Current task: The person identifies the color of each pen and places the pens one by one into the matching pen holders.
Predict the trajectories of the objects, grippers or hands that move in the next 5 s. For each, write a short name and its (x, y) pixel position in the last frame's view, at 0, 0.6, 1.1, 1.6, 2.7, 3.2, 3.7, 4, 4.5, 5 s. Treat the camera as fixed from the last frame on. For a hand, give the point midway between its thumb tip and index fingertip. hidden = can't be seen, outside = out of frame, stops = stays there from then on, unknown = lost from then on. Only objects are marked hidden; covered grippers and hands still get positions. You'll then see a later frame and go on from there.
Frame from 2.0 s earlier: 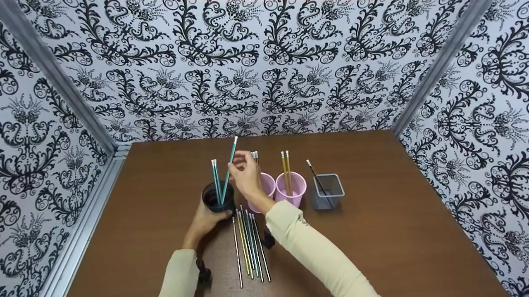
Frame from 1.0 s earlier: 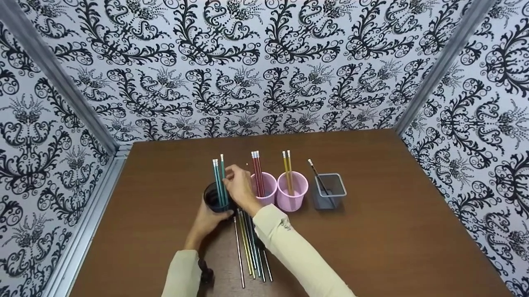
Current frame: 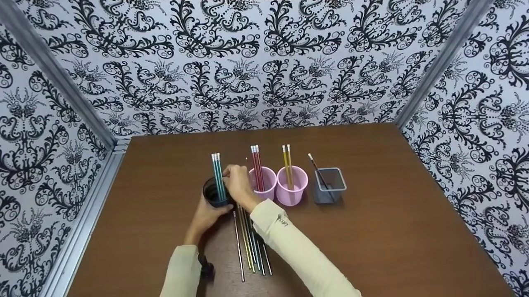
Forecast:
black pencil: (267, 259) (267, 259) (267, 259) (267, 259) (267, 259) (268, 243) (276, 244) (293, 238) (309, 217) (308, 168)
left hand: (225, 196) (224, 196) (214, 207) (230, 223) (264, 240) (265, 241) (274, 241) (290, 235) (307, 212) (308, 170)
right hand: (225, 179) (225, 184) (249, 186) (285, 191) (337, 182) (334, 183) (331, 187) stops

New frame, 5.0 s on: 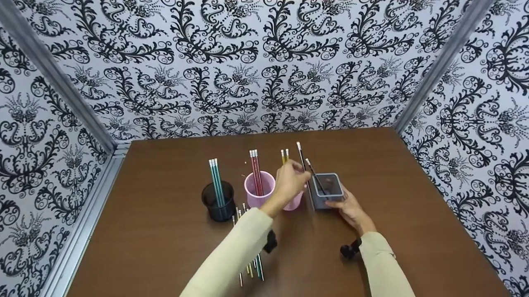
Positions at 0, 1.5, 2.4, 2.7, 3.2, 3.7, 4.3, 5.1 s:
black pencil: (305, 173) (317, 178) stops
left hand: (307, 175) (317, 181) (318, 183) (318, 183) (309, 192) (287, 217) (257, 233) (262, 230)

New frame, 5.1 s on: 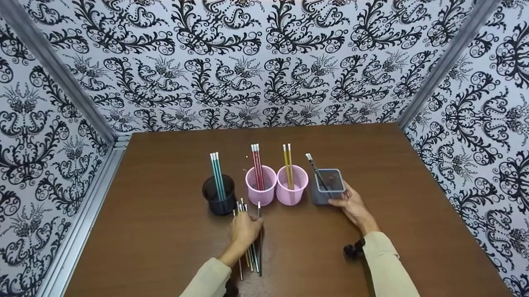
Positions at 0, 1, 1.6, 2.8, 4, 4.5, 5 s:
black pencil: (260, 238) (286, 222) (296, 214) (311, 160) (318, 174) stops
left hand: (262, 225) (288, 208) (297, 197) (306, 151) (317, 175) (315, 176) (297, 199)

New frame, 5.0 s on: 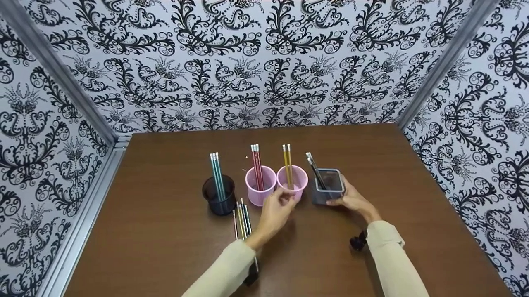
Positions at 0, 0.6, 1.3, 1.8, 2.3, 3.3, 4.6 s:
teal pencil: hidden (252, 238) (252, 238) (252, 238) (252, 238) (253, 237) (221, 165)
left hand: (297, 199) (243, 223) (216, 203) (218, 197) (223, 197) stops
right hand: (329, 191) (336, 209) (287, 225) (257, 229) (254, 229) (251, 228) (223, 161)

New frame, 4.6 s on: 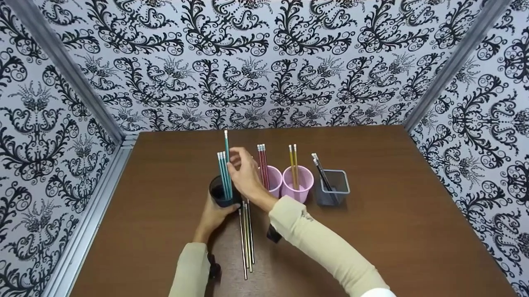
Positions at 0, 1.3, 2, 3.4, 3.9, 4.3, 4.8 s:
teal pencil: (228, 164) (227, 175) stops
left hand: (230, 195) (230, 196) (230, 195) (244, 225) (251, 226) stops
right hand: (229, 160) (232, 177) (232, 177) (311, 170) (341, 180) (339, 182) (335, 185)

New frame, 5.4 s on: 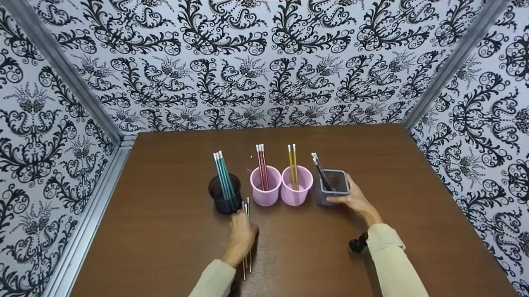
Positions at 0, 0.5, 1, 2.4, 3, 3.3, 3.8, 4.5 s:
black pencil: (250, 230) (252, 229) (271, 240) (309, 178) (311, 166) (316, 168) (322, 173) (322, 173)
left hand: (250, 225) (255, 227) (276, 233) (307, 175) (309, 163) (315, 169) (322, 174) (324, 181)

